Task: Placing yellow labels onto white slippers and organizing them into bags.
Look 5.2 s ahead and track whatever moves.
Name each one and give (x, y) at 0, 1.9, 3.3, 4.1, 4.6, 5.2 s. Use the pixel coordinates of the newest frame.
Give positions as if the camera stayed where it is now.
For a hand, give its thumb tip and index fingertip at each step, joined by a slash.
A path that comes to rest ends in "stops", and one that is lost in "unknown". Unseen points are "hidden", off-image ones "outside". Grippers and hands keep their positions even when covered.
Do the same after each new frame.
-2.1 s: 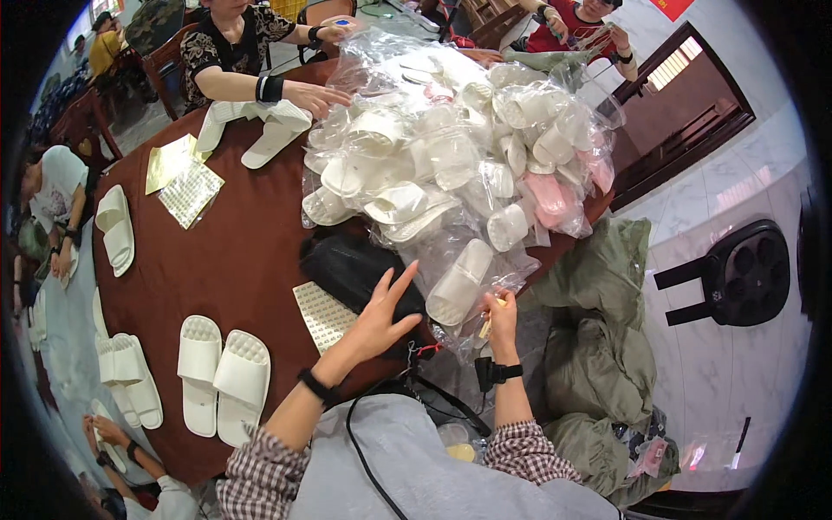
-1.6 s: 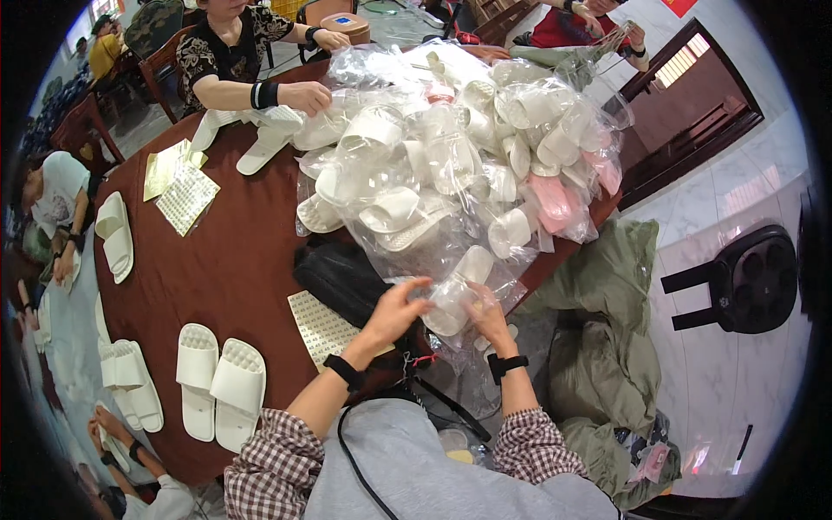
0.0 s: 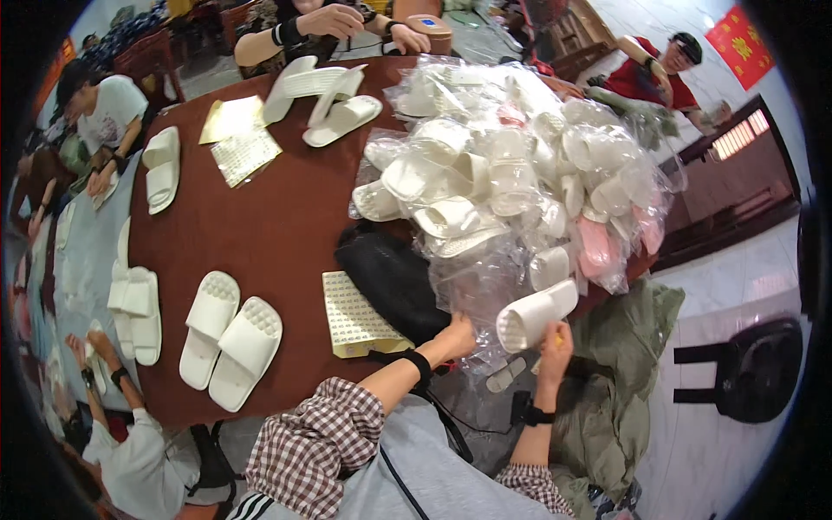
white slipper: (208, 326) (236, 328) (238, 337) (235, 337) (235, 337) (239, 343)
white slipper: (246, 352) (276, 326) (286, 320) stops
white slipper: (537, 315) (512, 318) stops
yellow utility knife: (559, 341) hidden hidden (367, 318) (373, 315) hidden
left hand: (469, 341)/(466, 328) (287, 377)/(264, 349) (302, 376)/(299, 353) (298, 375)/(294, 352) (298, 374)/(294, 352) (336, 367)/(341, 348)
right hand: (551, 326)/(547, 330) (312, 341)/(301, 332) (317, 358)/(318, 352) (359, 318)/(364, 315) (362, 309)/(364, 302) (394, 340)/(395, 332)

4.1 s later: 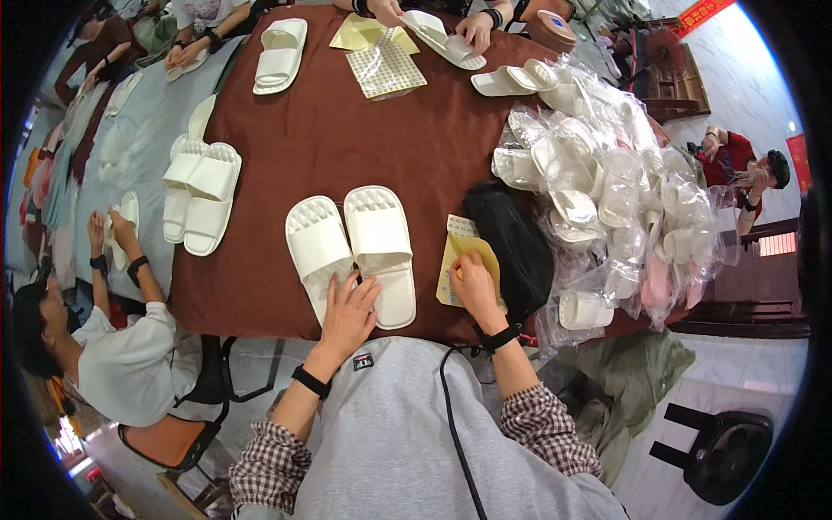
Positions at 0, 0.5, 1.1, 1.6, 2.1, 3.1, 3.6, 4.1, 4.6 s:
left hand: (373, 312)/(378, 286) (372, 311)/(378, 287) (420, 312)/(433, 294) (417, 302)/(436, 281) (430, 313)/(446, 296) (427, 315)/(442, 295) (429, 309)/(440, 295) stops
right hand: (451, 270)/(456, 268) (463, 262)/(466, 255) (478, 300)/(480, 292) (491, 314)/(496, 278) (487, 300)/(487, 286) (454, 297)/(460, 294) (456, 303)/(460, 296) (474, 297)/(480, 293) (473, 288)/(480, 287)

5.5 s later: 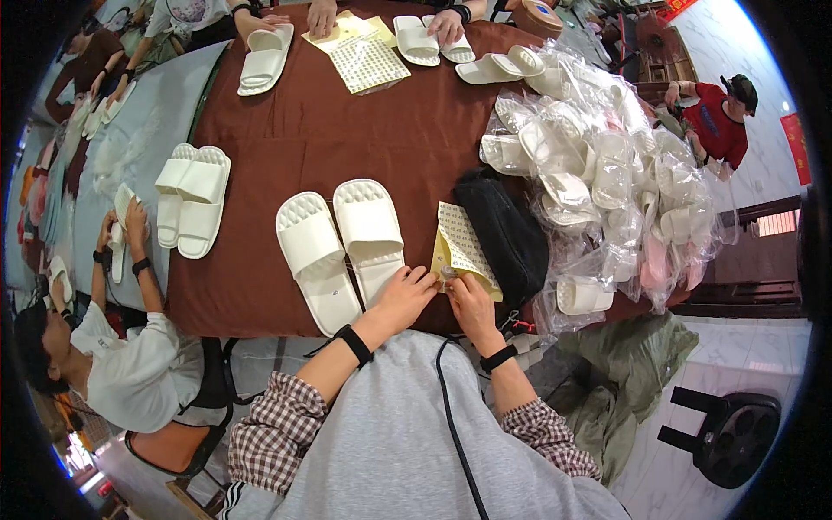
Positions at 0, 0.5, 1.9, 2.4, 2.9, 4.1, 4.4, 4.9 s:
yellow utility knife: hidden hidden hidden hidden hidden (354, 294) (357, 296) (410, 291)
left hand: (423, 300)/(436, 284) (424, 299)/(434, 286) (427, 302)/(433, 289) (427, 303)/(434, 288) (426, 305)/(432, 291) (338, 327)/(337, 306) (341, 325)/(340, 305) (341, 321)/(338, 296)
right hand: (450, 290)/(453, 285) (449, 291)/(453, 285) (450, 288)/(454, 282) (451, 285)/(456, 279) (461, 284)/(463, 280) (348, 293)/(349, 289) (350, 294)/(353, 290) (369, 306)/(351, 292)

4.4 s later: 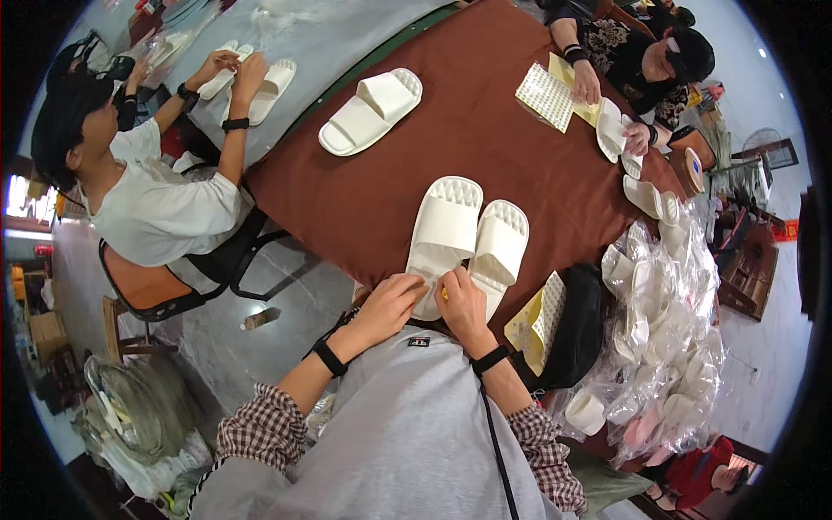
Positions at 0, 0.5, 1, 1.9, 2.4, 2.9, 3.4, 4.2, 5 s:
white slipper: (442, 243) (443, 240) (443, 241) (443, 239) (445, 244) (430, 203) (427, 203) (375, 105) (374, 79)
white slipper: (497, 255) (497, 255) (497, 255) (497, 255) (490, 264) (458, 249) (455, 241) (406, 131) (413, 114)
yellow utility knife: (445, 292) (489, 320) (483, 322) (493, 308) (498, 301) (465, 301) (502, 351) (604, 402) (619, 335)
left hand: (413, 305)/(425, 289) (416, 303)/(431, 281) (417, 299)/(434, 279) (412, 302)/(432, 280) (427, 319)/(441, 276) (380, 270)/(405, 229) (410, 296)/(423, 253) (355, 167)/(373, 137) (391, 212)/(400, 180)
right hand: (439, 286)/(445, 285) (446, 307)/(442, 286) (441, 310)/(438, 285) (450, 305)/(447, 286) (485, 297)/(521, 269) (449, 298)/(478, 264) (492, 337)/(483, 322) (601, 386)/(606, 379) (630, 290)/(645, 277)

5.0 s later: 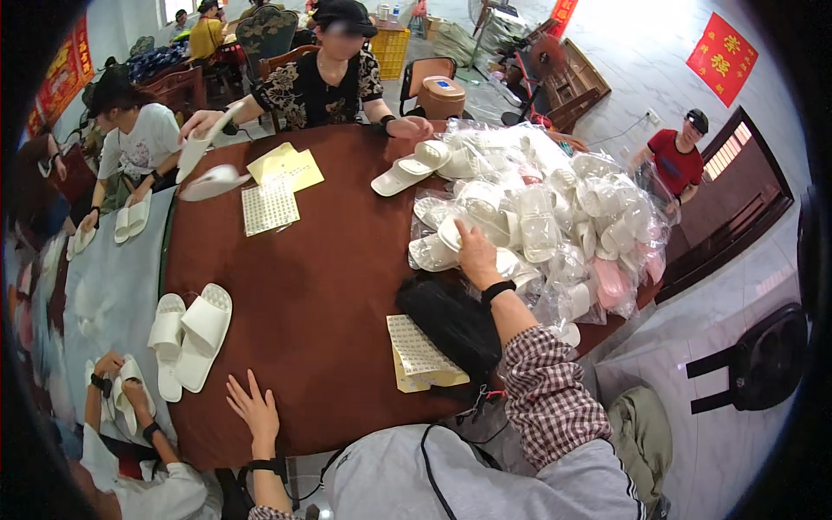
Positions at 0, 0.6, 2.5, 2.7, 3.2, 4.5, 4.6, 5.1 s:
yellow utility knife: (472, 301) (425, 268) hidden hidden hidden (557, 409) (555, 397) (536, 395)
white slipper: hidden hidden (408, 232) (424, 234) (368, 283) (277, 335) stops
white slipper: hidden hidden (443, 253) (452, 267) (394, 338) (324, 357) stops
clear plastic bag: (471, 234) (423, 244) (435, 229) (452, 236) (481, 224) (591, 331) (578, 335) (535, 328)
left hand: (266, 395)/(247, 372) (325, 366)/(318, 344) (406, 261)/(405, 270) (419, 269)/(425, 264) (357, 333)/(359, 317) (514, 383)/(527, 372) (514, 363)/(524, 354) (503, 336)/(512, 322)
right hand: (462, 246)/(461, 224) (420, 270)/(413, 254) (477, 205)/(476, 204) (481, 195)/(481, 195) (534, 177)/(537, 183) (569, 388)/(568, 389) (563, 375)/(562, 379) (541, 374)/(539, 377)

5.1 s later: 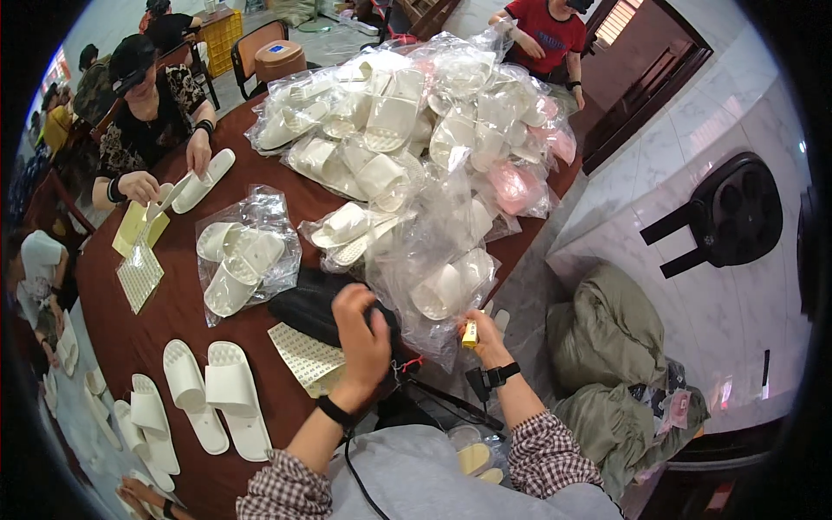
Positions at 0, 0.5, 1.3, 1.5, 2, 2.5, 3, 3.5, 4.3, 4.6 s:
white slipper: (452, 283) (452, 283) (505, 275) (522, 266) (497, 275) (479, 262) (467, 273) (456, 284) (430, 308) (430, 308)
yellow utility knife: (469, 335) (488, 340) (518, 287) (533, 308) (517, 325) (476, 302) (447, 286) (400, 327) (308, 399) hidden
white slipper: (194, 394) (194, 394) (194, 394) (194, 394) (194, 394) (194, 394) (187, 394) (195, 398) (219, 429) (223, 429)
white slipper: (237, 396) (237, 396) (237, 396) (237, 396) (237, 396) (237, 396) (237, 396) (240, 399) (255, 417) (256, 401)
clear plastic bag: (435, 266) (429, 266) (424, 289) (421, 283) (426, 280) (424, 297) hidden hidden hidden hidden
left hand: (376, 311)/(376, 294) (420, 312)/(424, 290) (410, 323)/(425, 308) (398, 322)/(409, 308) (422, 313)/(418, 307) (405, 345)/(410, 330) (245, 421)/(214, 406) (255, 413)/(229, 399) (282, 452)/(239, 441) (289, 445)/(249, 437)
right hand: (466, 311)/(465, 314) (476, 318)/(472, 320) (514, 289)/(520, 285) (527, 286)/(527, 283) (522, 303)/(522, 295) (478, 274)/(481, 265) (437, 290)/(442, 267) (414, 254)/(414, 241) (304, 408)/(281, 378) (282, 389)/(247, 363)

